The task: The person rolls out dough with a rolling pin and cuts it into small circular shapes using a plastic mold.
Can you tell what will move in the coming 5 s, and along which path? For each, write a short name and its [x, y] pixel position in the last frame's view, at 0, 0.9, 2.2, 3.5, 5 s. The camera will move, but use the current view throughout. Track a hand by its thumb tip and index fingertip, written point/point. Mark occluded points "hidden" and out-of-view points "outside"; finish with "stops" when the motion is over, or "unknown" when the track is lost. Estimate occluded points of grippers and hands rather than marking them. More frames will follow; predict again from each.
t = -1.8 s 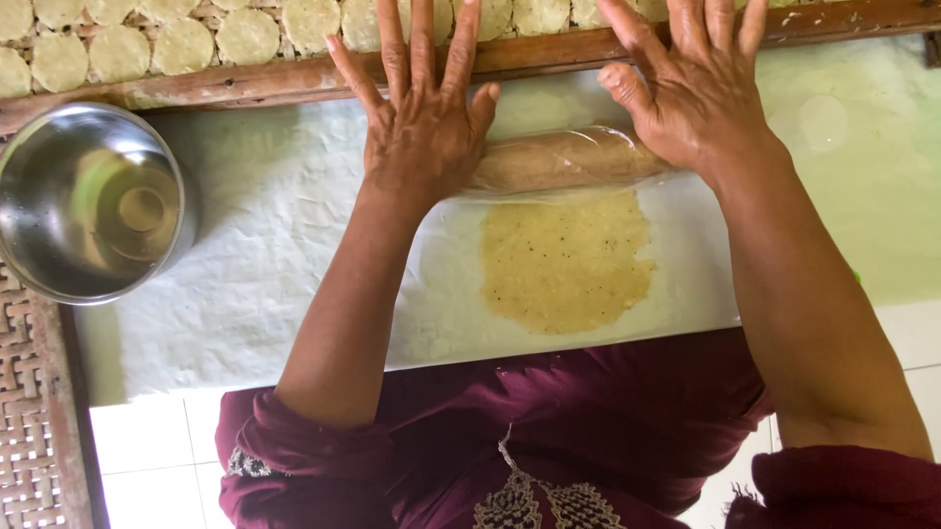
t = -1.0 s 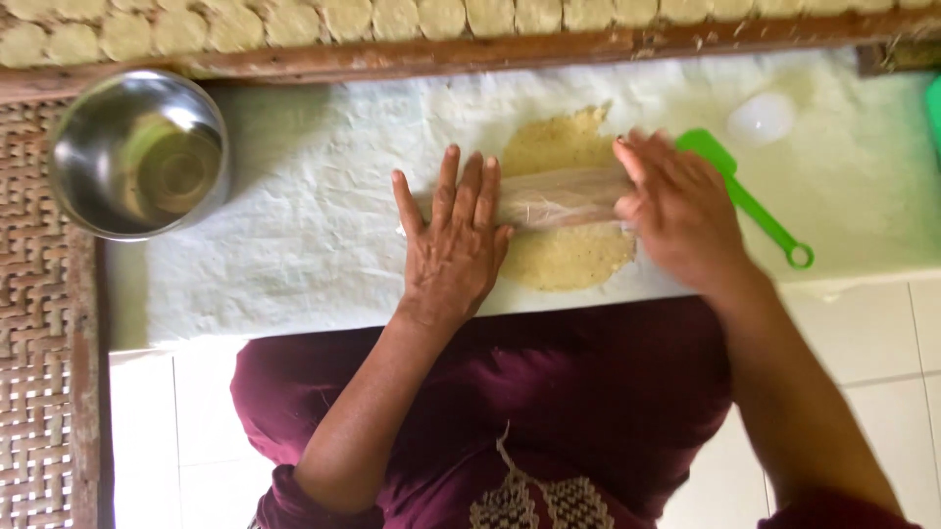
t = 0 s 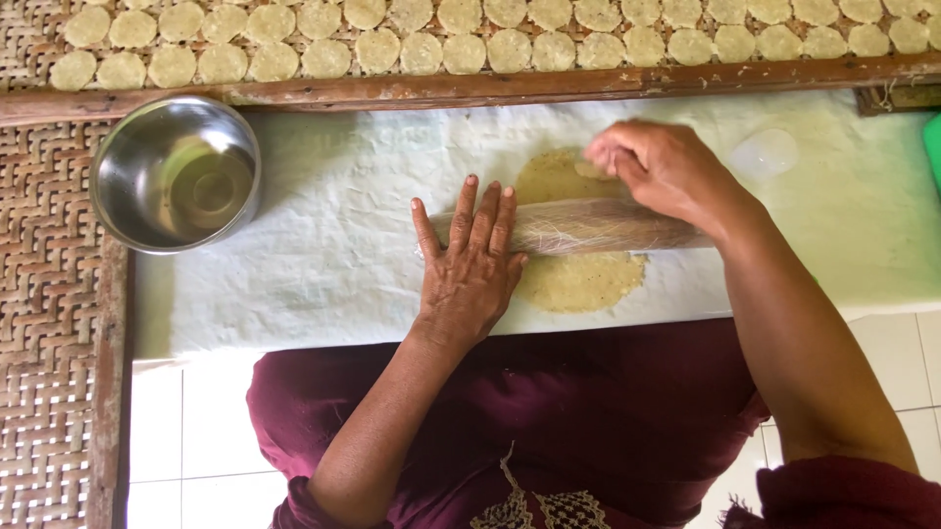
plastic-wrapped wooden rolling pin: [570, 228] [566, 228] [576, 186] [565, 264] [573, 236]
flat sheet of yellow dough: [579, 223] [579, 263] [564, 237] stops
left hand: [526, 259]/[507, 192] [525, 259]/[508, 193] [516, 151]/[502, 93] [502, 294]/[502, 229] [511, 189]/[493, 126]
right hand: [611, 165]/[594, 162] [579, 173]/[581, 160] [614, 113]/[613, 74] [618, 300]/[621, 236] [624, 178]/[621, 140]

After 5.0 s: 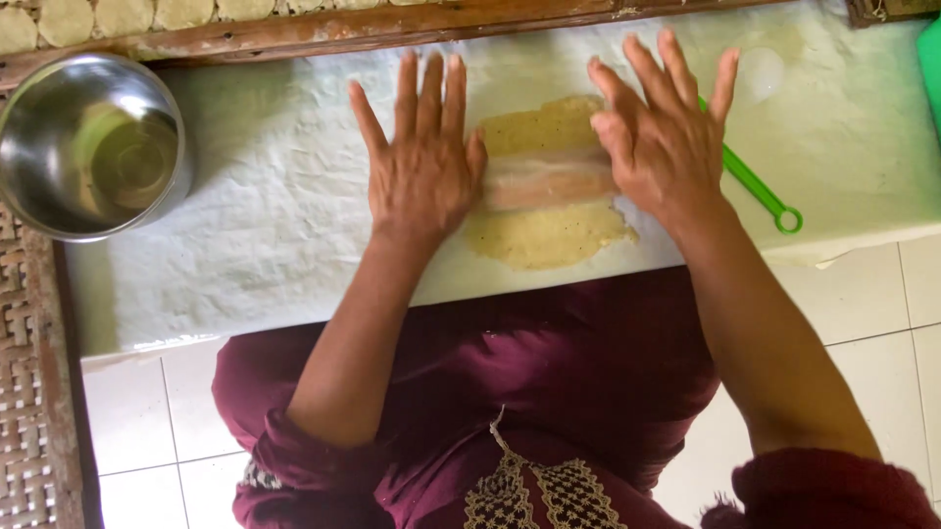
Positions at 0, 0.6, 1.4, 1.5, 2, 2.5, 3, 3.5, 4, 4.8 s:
plastic-wrapped wooden rolling pin: [547, 184] [537, 163] [535, 198] [537, 211] [538, 148] [531, 104] [530, 126] [534, 162] [528, 130] [536, 173]
left hand: [476, 133]/[450, 59] [469, 94]/[447, 10] [481, 209]/[455, 147] [501, 239]/[467, 177] [506, 183]/[469, 120] [480, 58]/outside [473, 97]/[451, 25] [486, 184]/[455, 112] [478, 92]/[454, 13] [493, 136]/[464, 56]
right hand: [600, 113]/[595, 70] [573, 76]/[572, 22] [591, 204]/[595, 122] [588, 233]/[587, 152] [586, 159]/[587, 101] [571, 42]/outside [564, 80]/[563, 18] [590, 169]/[602, 94] [565, 72]/[564, 17] [583, 102]/[574, 57]

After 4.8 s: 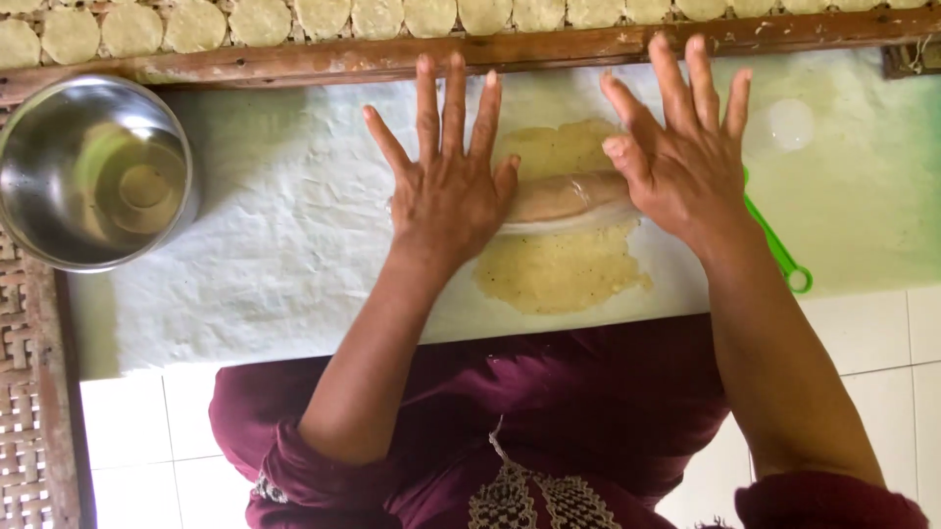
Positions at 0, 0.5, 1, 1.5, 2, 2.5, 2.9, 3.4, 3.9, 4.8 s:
plastic-wrapped wooden rolling pin: [559, 201] [570, 243] [558, 232] [568, 232] [569, 287] [560, 184] [558, 233] [569, 262] [564, 214] [557, 187]
left hand: [517, 161]/[491, 76] [526, 269]/[499, 196] [500, 261]/[510, 167] [527, 197]/[519, 116] [523, 307]/[508, 233] [503, 82]/[485, 6] [521, 221]/[493, 148] [526, 315]/[509, 248] [526, 203]/[509, 128] [523, 108]/[505, 27]
right hand: [614, 134]/[606, 82] [641, 245]/[646, 177] [633, 258]/[638, 190] [631, 184]/[627, 136] [625, 307]/[643, 234] [612, 83]/[620, 22] [615, 230]/[628, 152] [620, 328]/[653, 242] [629, 215]/[629, 154] [615, 106]/[608, 53]

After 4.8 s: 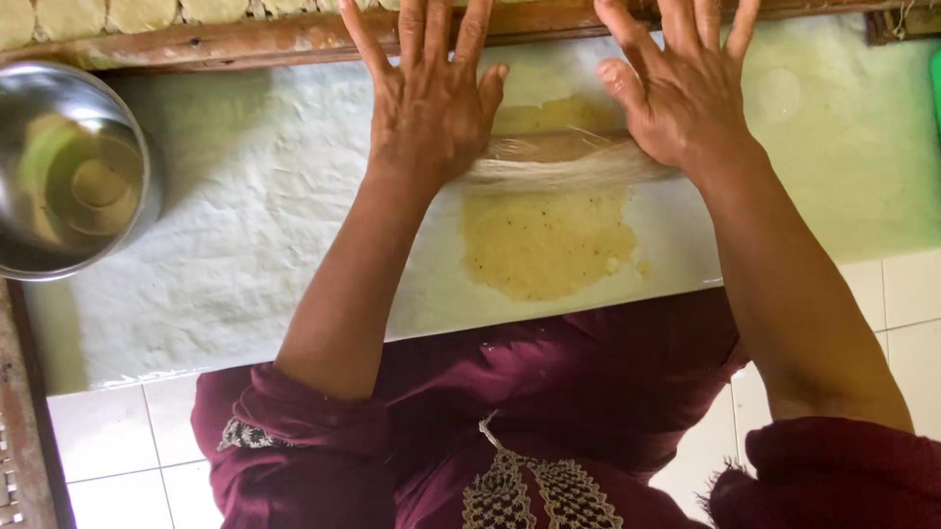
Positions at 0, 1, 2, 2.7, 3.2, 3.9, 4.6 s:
plastic-wrapped wooden rolling pin: [547, 159] [545, 236] [548, 256] [546, 202] [556, 197] [544, 115] [552, 133]
left hand: [509, 74]/outside [485, 269]/[488, 185] [504, 277]/[474, 202] [498, 152]/[466, 64] [487, 235]/[502, 161] [499, 48]/outside [509, 110]/[476, 13]
right hand: [606, 68]/[598, 12] [600, 266]/[605, 195] [609, 274]/[623, 188] [595, 148]/[591, 70] [607, 224]/[607, 151] [592, 34]/outside [609, 91]/outside

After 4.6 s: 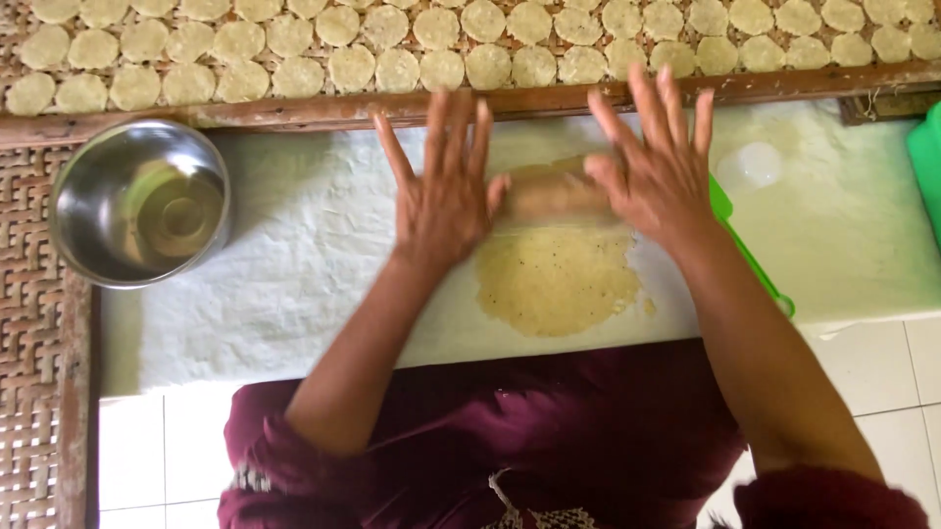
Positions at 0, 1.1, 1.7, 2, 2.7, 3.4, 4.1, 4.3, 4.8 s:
plastic-wrapped wooden rolling pin: [550, 197] [547, 207] [552, 197] [548, 214] [554, 255] [554, 236] [545, 240] [539, 216] [541, 268]
left hand: [512, 178]/[487, 106] [513, 220]/[488, 157] [516, 193]/[486, 123] [517, 255]/[482, 178] [506, 236]/[472, 180] [500, 222]/[481, 162] [495, 209]/[473, 142] [485, 176]/[464, 108] [491, 299]/[485, 230]
right hand: [594, 163]/[601, 95] [603, 198]/[613, 125] [601, 183]/[613, 113] [599, 242]/[615, 170] [603, 203]/[593, 168] [603, 193]/[599, 151] [584, 177]/[583, 129] [572, 152]/[581, 96] [586, 289]/[587, 220]

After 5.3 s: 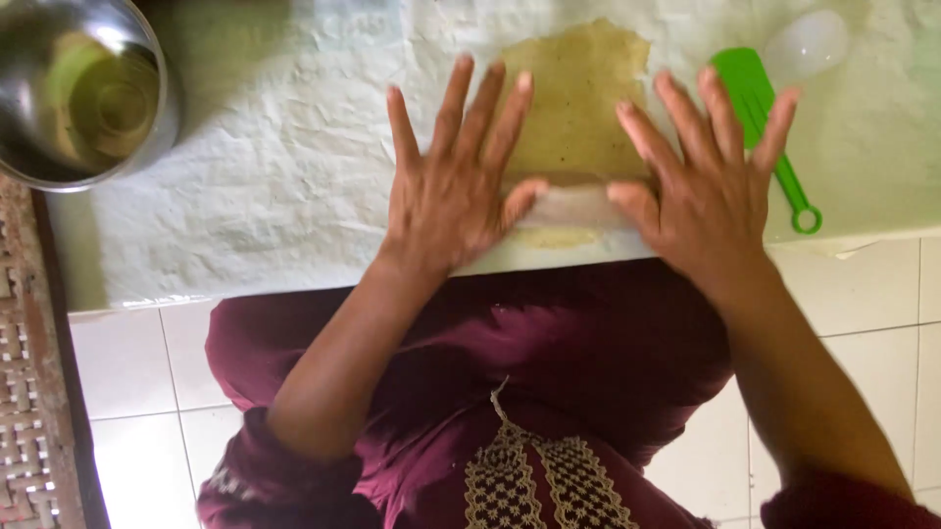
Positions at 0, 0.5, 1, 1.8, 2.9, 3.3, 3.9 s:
plastic-wrapped wooden rolling pin: [573, 204] [576, 244] [574, 122] [589, 206] [228, 196] [220, 182] [214, 255]
small translucent plastic mold: [807, 44] [807, 44] [807, 44] [807, 44] [807, 44] [807, 44] [721, 49]
left hand: [554, 194]/[533, 83] [528, 263]/[512, 179] [510, 22]/outside [539, 234]/[542, 161] [231, 309]/[161, 245] [237, 304]/[162, 239] [309, 76]/outside
right hand: [614, 189]/[628, 106] [620, 274]/[629, 187] outside [684, 211]/[699, 139] [923, 117]/outside [837, 120]/[855, 52] [696, 104]/[705, 31]

